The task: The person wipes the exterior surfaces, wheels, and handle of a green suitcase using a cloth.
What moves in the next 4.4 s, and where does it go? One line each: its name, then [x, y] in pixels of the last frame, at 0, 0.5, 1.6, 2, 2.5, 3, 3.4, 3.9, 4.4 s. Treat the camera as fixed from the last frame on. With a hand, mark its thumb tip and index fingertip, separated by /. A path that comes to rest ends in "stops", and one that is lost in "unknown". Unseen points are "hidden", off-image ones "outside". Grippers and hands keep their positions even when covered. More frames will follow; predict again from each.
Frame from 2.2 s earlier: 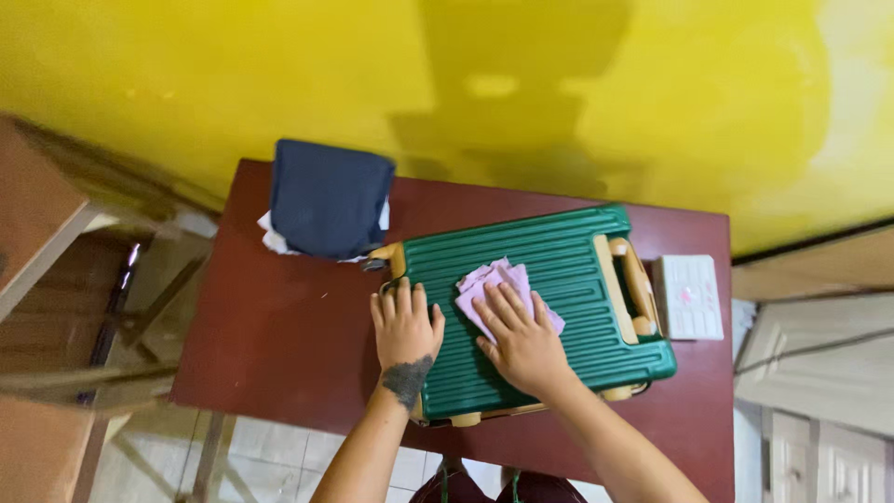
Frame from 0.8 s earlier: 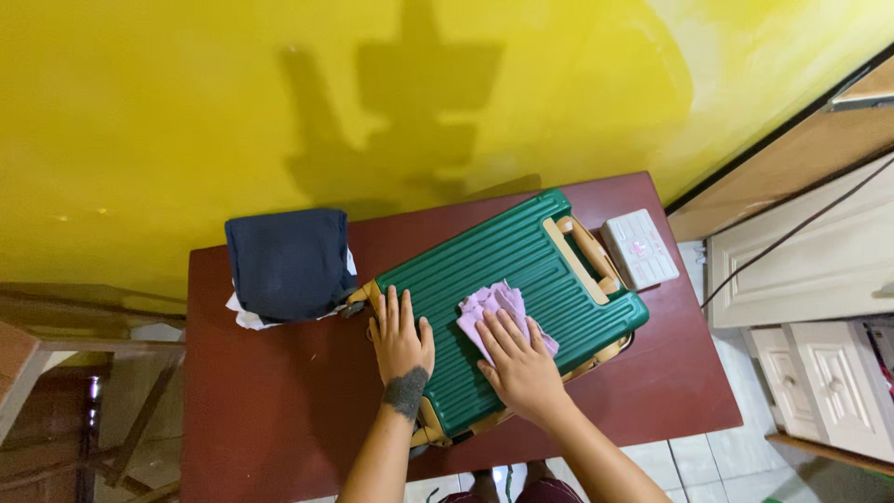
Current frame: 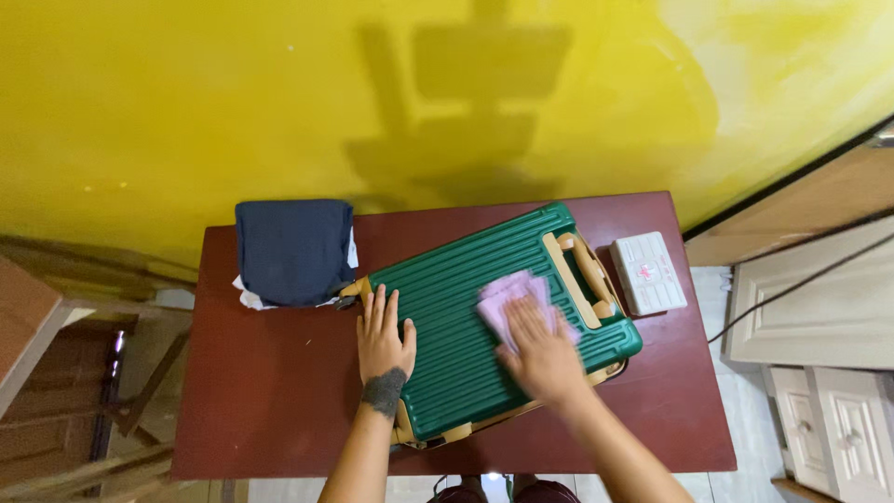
green suitcase with tan trim: [497, 321] [497, 321] [501, 317] [505, 315] [506, 307] [511, 307] [507, 311] stops
lilac cleaning cloth: [522, 307] [495, 318] [447, 332] [508, 258] [469, 223] [432, 256] [534, 230] [577, 267] [469, 355]
left hand: [406, 319]/[395, 289] [407, 319]/[394, 291] [395, 321]/[384, 297] [389, 324]/[375, 298] [396, 319]/[378, 297] [393, 322]/[374, 294] [390, 324]/[373, 295] stops
right hand: [497, 350]/[507, 305] [475, 364]/[481, 318] [437, 388]/[433, 333] [480, 297]/[498, 251] [454, 258]/[458, 214] [426, 301]/[422, 259] [497, 268]/[519, 227] [551, 312]/[565, 271] [466, 415]/[457, 371]

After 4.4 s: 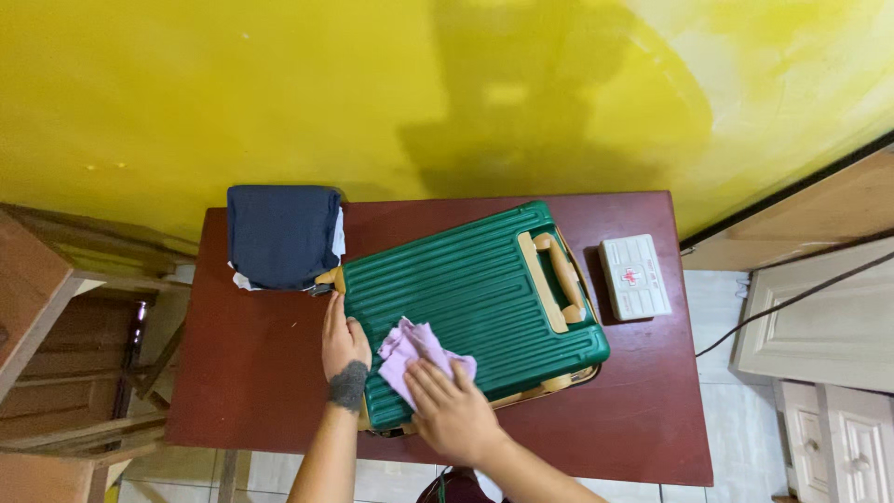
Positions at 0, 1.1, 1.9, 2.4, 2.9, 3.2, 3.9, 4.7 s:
green suitcase with tan trim: [468, 316] [460, 320] [457, 319] [452, 323] [450, 323] [457, 319] [466, 315] [472, 313]
lilac cleaning cloth: [420, 358] [527, 347] [364, 386] [550, 328] [407, 352] [534, 296] [462, 284] [599, 279]
left hand: [349, 317]/[338, 290] [350, 321]/[349, 293] [353, 317]/[350, 295] [374, 323]/[339, 294] [378, 327]/[339, 294] [376, 329]/[339, 294] [380, 320]/[334, 294] [374, 320]/[321, 302]
right hand: [416, 417]/[411, 372] [436, 362]/[440, 331] [348, 426]/[345, 377] [527, 338]/[547, 303] [395, 386]/[397, 339] [512, 323]/[537, 276] [457, 324]/[445, 277] [608, 268]/[598, 271]

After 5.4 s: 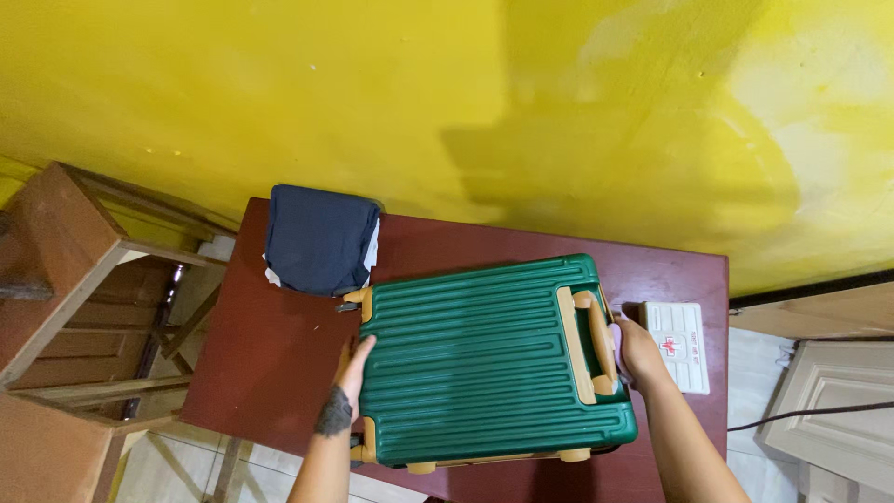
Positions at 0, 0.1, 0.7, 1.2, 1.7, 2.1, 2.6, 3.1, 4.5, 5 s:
green suitcase with tan trim: [496, 362] [493, 363] [494, 321] [507, 365] [485, 366] [492, 361] [480, 353] [486, 356] [488, 356] [492, 361]
lilac cleaning cloth: [619, 351] [615, 346] [660, 295] [669, 335] [560, 339] [440, 388] [640, 345] [440, 370] [565, 275] [627, 309]
left hand: [373, 336]/[373, 334] [368, 336]/[380, 336] [315, 357]/[341, 333] [348, 374]/[368, 349] [415, 387]/[379, 336] [391, 361]/[384, 340] [387, 351]/[381, 335] [382, 355]/[382, 336] [379, 358]/[374, 344] [379, 358]/[371, 341]
right hand: [624, 317]/[604, 322] [618, 309]/[598, 322] [667, 299]/[649, 291] [672, 336]/[656, 319] [563, 366]/[556, 330] [406, 421]/[399, 377] [610, 370]/[631, 331] [401, 386]/[403, 346] [535, 294]/[533, 254] [616, 335]/[623, 292]

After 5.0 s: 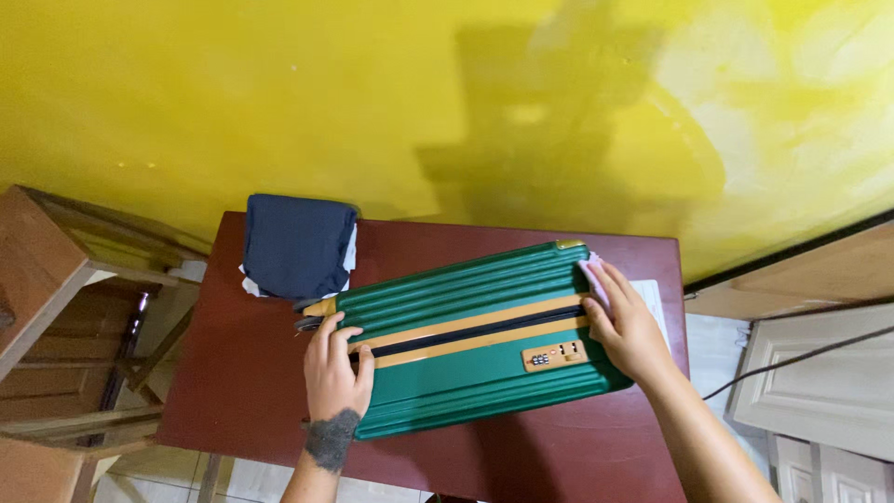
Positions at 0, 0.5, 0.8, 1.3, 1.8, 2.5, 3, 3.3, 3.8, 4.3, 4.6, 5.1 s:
green suitcase with tan trim: [475, 340] [482, 342] [482, 343] [479, 340] [477, 336] [474, 336] [472, 337] [471, 339] [471, 339] [470, 339] [470, 340] [465, 356]
lilac cleaning cloth: [596, 279] [607, 295] [610, 313] [609, 307] [604, 303] [601, 302] [599, 301] [594, 302] [593, 301] [593, 301] [593, 301] [596, 319]
left hand: [364, 347]/[355, 330] [470, 342]/[436, 311] [468, 342]/[438, 315] [466, 341]/[439, 313] [463, 338]/[436, 310] [462, 335]/[436, 308] [462, 335]/[436, 308] [461, 334]/[435, 309] [462, 334]/[436, 310] [461, 335]/[436, 309] [461, 336]/[436, 310] [467, 352]/[439, 325]
right hand: [588, 305]/[591, 265] [598, 327]/[600, 289] [593, 373]/[595, 302] [587, 371]/[590, 294] [578, 367]/[585, 292] [570, 357]/[577, 287] [574, 355]/[576, 289] [559, 355]/[577, 287] [550, 357]/[573, 280] [549, 350]/[575, 282] [550, 360]/[575, 283] [541, 382]/[578, 297]

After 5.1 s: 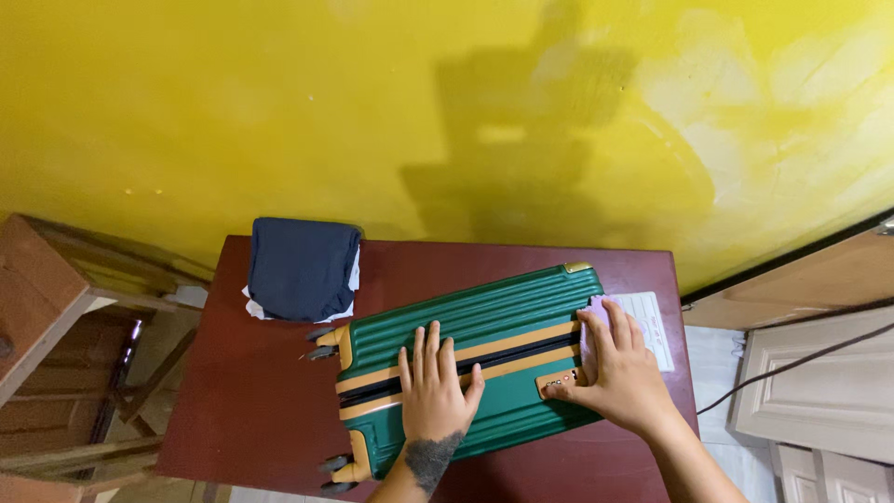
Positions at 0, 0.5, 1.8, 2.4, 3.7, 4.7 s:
green suitcase with tan trim: [472, 369] [469, 367] [471, 368] [471, 369] [490, 369] [495, 373]
lilac cleaning cloth: [598, 328] [609, 328] [612, 333] [605, 328] [448, 311] [523, 305]
left hand: [473, 365]/[446, 340] [475, 365]/[446, 340] [476, 365]/[445, 338] [475, 365]/[446, 338] [403, 368]/[399, 352] [417, 369]/[411, 367]
right hand: [547, 392]/[580, 308] [541, 392]/[579, 308] [545, 394]/[569, 311] [560, 374]/[573, 317] [414, 351]/[415, 302] [473, 332]/[493, 286]

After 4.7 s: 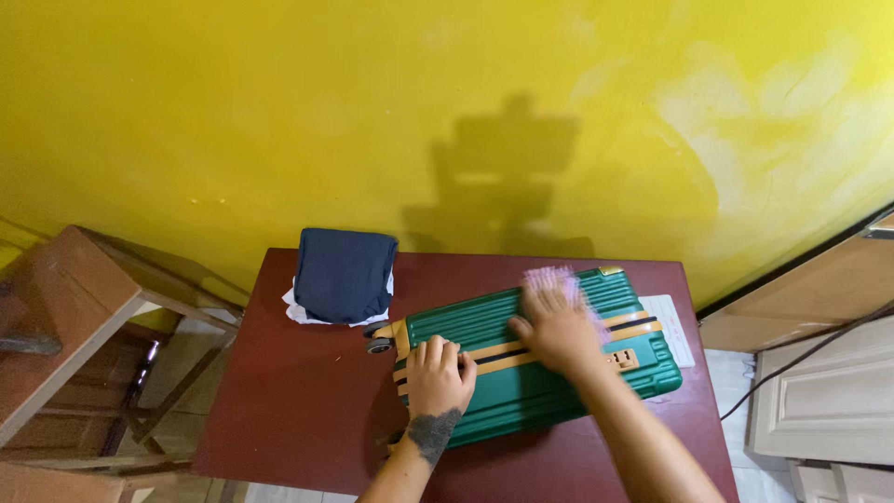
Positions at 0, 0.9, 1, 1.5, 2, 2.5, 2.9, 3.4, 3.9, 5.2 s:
green suitcase with tan trim: [538, 356] [533, 352] [531, 351] [526, 350] [531, 341] [527, 335] [526, 349] [525, 344] [542, 351] [534, 326]
lilac cleaning cloth: [559, 296] [435, 318] [441, 316] [597, 262] [599, 331] [661, 386] [658, 401] [684, 400] [697, 332] [613, 352]
left hand: [464, 353]/[457, 352] [408, 378]/[381, 344] [427, 373]/[399, 336] [458, 360]/[436, 324] [442, 352]/[433, 319] [441, 353]/[430, 317] [516, 369]/[485, 321] [552, 342]/[524, 305] [482, 360]/[451, 330] [527, 333]/[505, 286]
right hand: [513, 322]/[529, 280] [399, 359]/[387, 322] [409, 352]/[394, 315] [600, 283]/[589, 254] [558, 368]/[572, 320] [688, 353]/[664, 347] [684, 376]/[660, 369] [695, 377]/[676, 365] [701, 316]/[694, 297] [553, 397]/[572, 348]

